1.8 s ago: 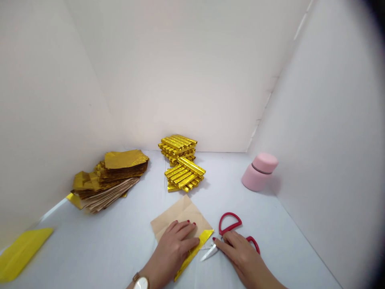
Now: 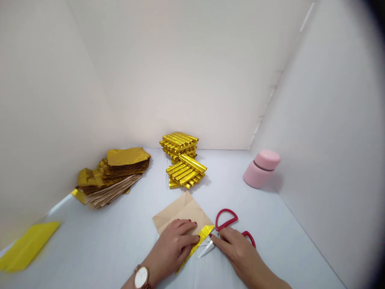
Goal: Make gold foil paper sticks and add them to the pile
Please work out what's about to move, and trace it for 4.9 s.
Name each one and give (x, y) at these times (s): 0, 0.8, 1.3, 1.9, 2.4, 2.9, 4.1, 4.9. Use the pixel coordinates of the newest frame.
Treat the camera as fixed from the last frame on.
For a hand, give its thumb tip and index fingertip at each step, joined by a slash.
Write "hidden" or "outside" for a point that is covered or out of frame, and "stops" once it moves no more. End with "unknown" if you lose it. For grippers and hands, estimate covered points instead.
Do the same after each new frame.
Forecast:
left hand: (192, 243)/(204, 243) (193, 240)/(204, 237) (183, 245)/(200, 240) (188, 242)/(201, 236) stops

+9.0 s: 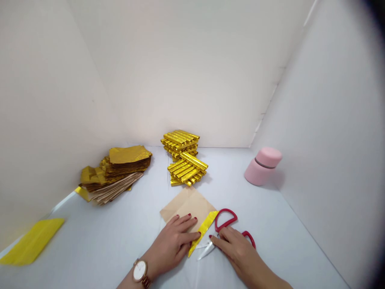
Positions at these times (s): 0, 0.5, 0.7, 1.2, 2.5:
red-handled scissors: (224, 238) (219, 239) (220, 240) (220, 240) (218, 245)
right hand: (221, 242)/(210, 238) (216, 245)/(205, 241) (216, 245)/(206, 243) (217, 246)/(206, 243) (215, 252)/(205, 250)

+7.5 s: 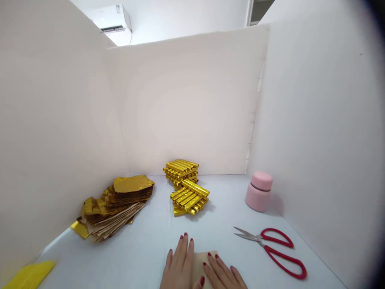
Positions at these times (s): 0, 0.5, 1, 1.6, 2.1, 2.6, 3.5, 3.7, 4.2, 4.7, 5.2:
gold foil sheet with tan paper back: (194, 275) (199, 287) outside outside outside outside outside outside stops
left hand: (192, 267)/(190, 241) (191, 281)/(190, 254) (189, 281)/(185, 253) unknown

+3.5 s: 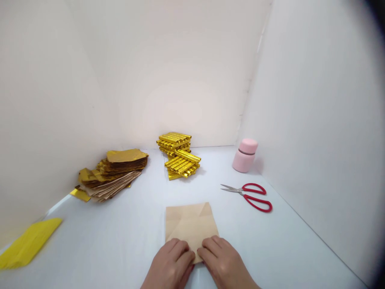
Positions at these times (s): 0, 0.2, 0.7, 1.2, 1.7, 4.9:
gold foil sheet with tan paper back: (191, 230) (191, 229) (192, 228) (192, 229) (192, 229) (186, 239)
left hand: (193, 259)/(194, 264) (187, 251)/(190, 260) (175, 250)/(176, 259) (172, 246)/(169, 257) (171, 246)/(167, 249) (191, 252)/(194, 227)
right hand: (206, 252)/(201, 259) (205, 249)/(202, 260) (220, 243)/(216, 252) (219, 239)/(222, 249) (219, 239)/(224, 249) unknown

